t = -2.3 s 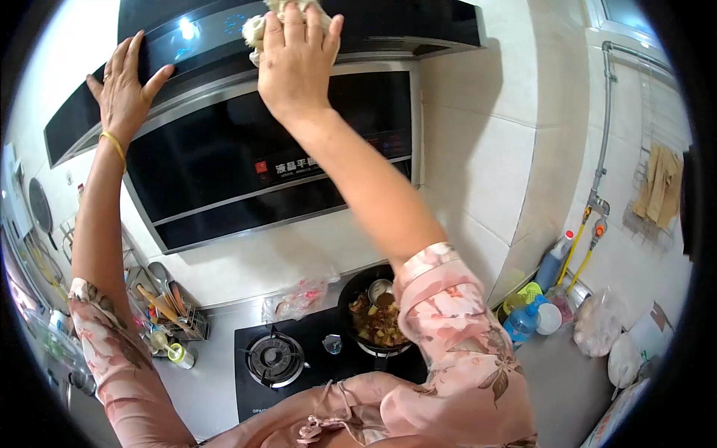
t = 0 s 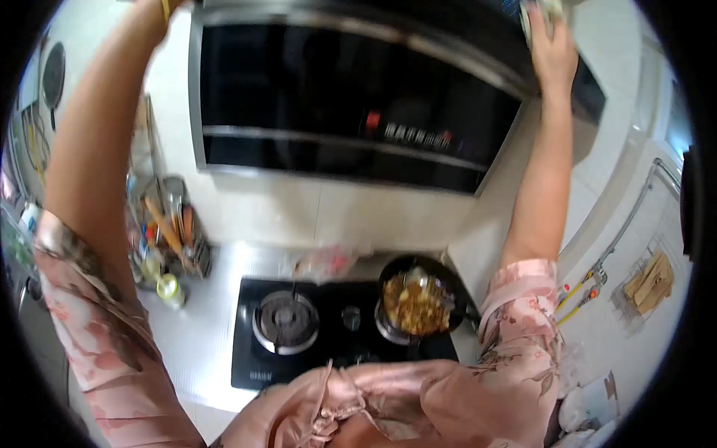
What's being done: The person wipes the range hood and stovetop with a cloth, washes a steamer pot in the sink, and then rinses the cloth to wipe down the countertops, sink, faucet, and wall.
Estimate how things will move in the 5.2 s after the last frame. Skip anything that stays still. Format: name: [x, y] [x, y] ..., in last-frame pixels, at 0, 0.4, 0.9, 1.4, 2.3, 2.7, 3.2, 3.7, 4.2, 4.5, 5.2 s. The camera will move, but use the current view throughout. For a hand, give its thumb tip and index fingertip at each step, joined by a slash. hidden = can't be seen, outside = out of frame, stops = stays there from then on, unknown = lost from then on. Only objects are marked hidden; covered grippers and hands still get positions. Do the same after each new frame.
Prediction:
off-white cleaning cloth: hidden hidden [597, 53] [595, 72] [539, 50] [542, 75] [602, 105] [591, 68] [605, 116] [609, 139] [543, 200]

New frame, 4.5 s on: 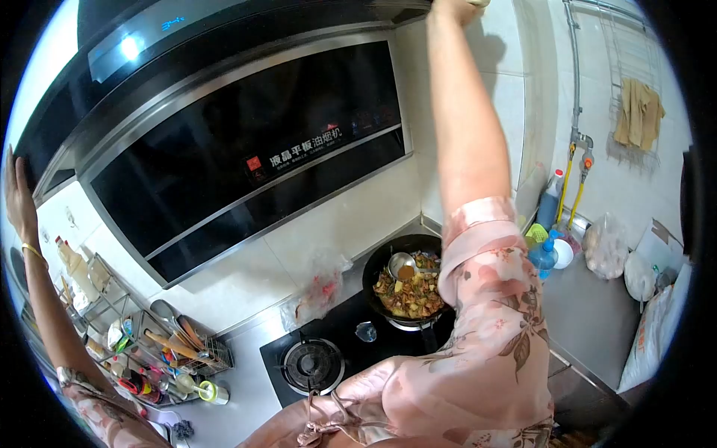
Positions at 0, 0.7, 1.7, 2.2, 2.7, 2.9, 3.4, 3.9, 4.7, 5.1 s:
off-white cleaning cloth: [477, 4] [464, 112] [299, 50] [309, 67] [162, 127] [111, 163] [27, 122] hidden hidden hidden
right hand: outside [471, 98]/[466, 85] [288, 58]/[309, 43] [286, 78]/[294, 64] unknown

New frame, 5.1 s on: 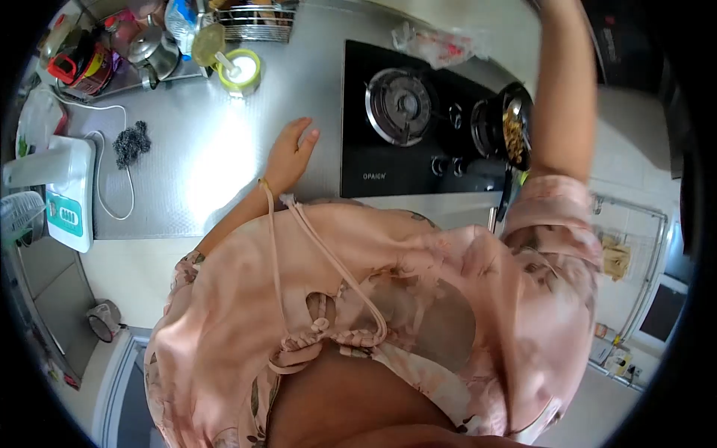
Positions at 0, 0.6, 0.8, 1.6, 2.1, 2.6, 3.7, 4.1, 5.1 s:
off-white cleaning cloth: hidden [414, 163] [415, 166] [430, 131] [409, 67] [353, 118] [363, 128] [352, 39] [359, 68]
black pronged burner grate: [400, 106] [403, 103] [401, 101] [407, 92] [302, 148] [287, 145] [272, 134] stops

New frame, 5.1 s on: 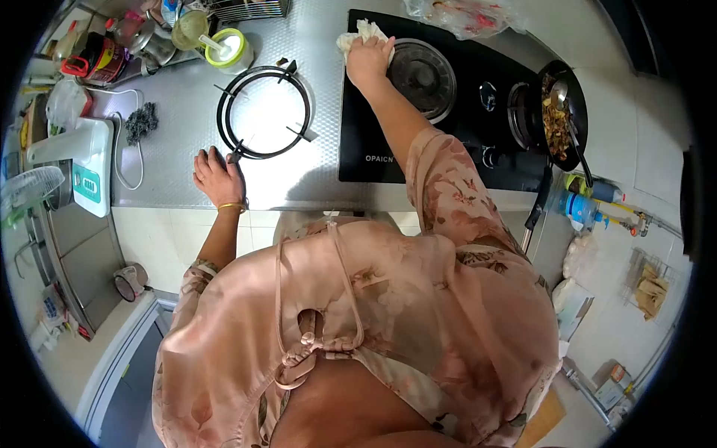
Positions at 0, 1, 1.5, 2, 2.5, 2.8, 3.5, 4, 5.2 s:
off-white cleaning cloth: [360, 38] [444, 51] [410, 55] [367, 64] [441, 118] [423, 129] [438, 103] [441, 124] [434, 101]
dark slotted burner ring: [419, 78] [419, 78] [419, 78] [419, 78] [419, 78] [419, 78] [418, 77] [415, 94] [358, 140]
left hand: [229, 158]/[211, 148] [230, 160]/[211, 147] [229, 159]/[212, 147] [229, 161]/[212, 147] [226, 161]/[212, 148] [213, 141]/[202, 140] [399, 71]/[383, 63] [391, 89]/[383, 93] [321, 172]/[315, 156]
right hand: [358, 54]/[362, 46] [447, 58]/[435, 49] [409, 33]/[407, 33] [356, 84]/[357, 79] [433, 129]/[438, 118] [426, 142]/[430, 130] [441, 94]/[447, 92] [440, 119]/[449, 111] [430, 115]/[432, 100]

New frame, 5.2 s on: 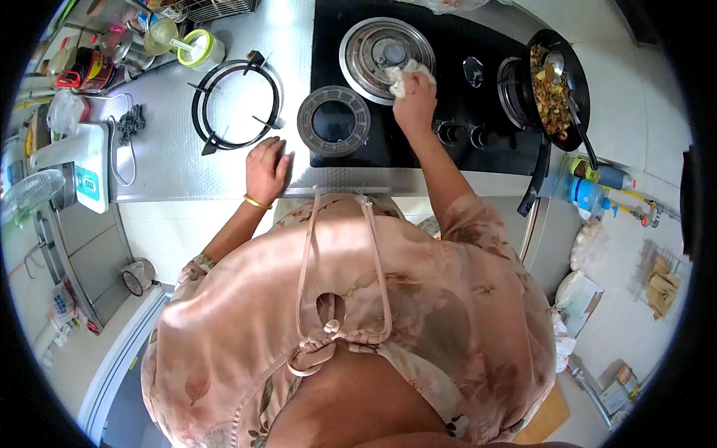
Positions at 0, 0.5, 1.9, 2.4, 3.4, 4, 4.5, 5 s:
off-white cleaning cloth: [407, 77] [421, 116] [391, 18] [417, 84] [357, 18] [346, 23] [420, 85] [411, 13]
left hand: [288, 158]/[282, 143] [298, 171]/[283, 143] stops
right hand: [403, 93]/[404, 77] [427, 124]/[432, 111] [411, 35]/[398, 16] [415, 102]/[414, 85] [365, 17]/[365, 12] [359, 28]/[356, 22] [435, 93]/[440, 83] [421, 27]/[422, 11]

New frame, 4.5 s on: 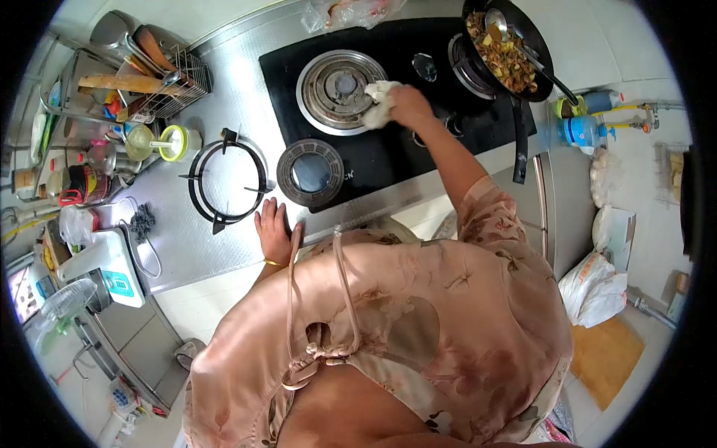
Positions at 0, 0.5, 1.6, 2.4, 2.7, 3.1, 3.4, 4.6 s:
off-white cleaning cloth: [380, 102] [346, 39] [377, 121] [406, 97] [436, 90] [414, 87] [440, 114] [460, 176]
dark slotted burner ring: [310, 172] [310, 172] [310, 172] [313, 171] [316, 167] [300, 110] [324, 75] [339, 84]
left hand: [300, 224]/[282, 205] [300, 223]/[282, 204] [300, 224]/[281, 205] [305, 186]/[283, 179] [297, 178]/[297, 181] [281, 129]/[287, 131] [309, 85]/[317, 88] [319, 95]/[319, 101]
right hand: [395, 104]/[397, 93] [360, 48]/[355, 32] [380, 144]/[378, 121] [410, 113]/[414, 109] [417, 98]/[420, 94] [428, 93]/[422, 87] [443, 129]/[442, 121] [479, 175]/[474, 162]

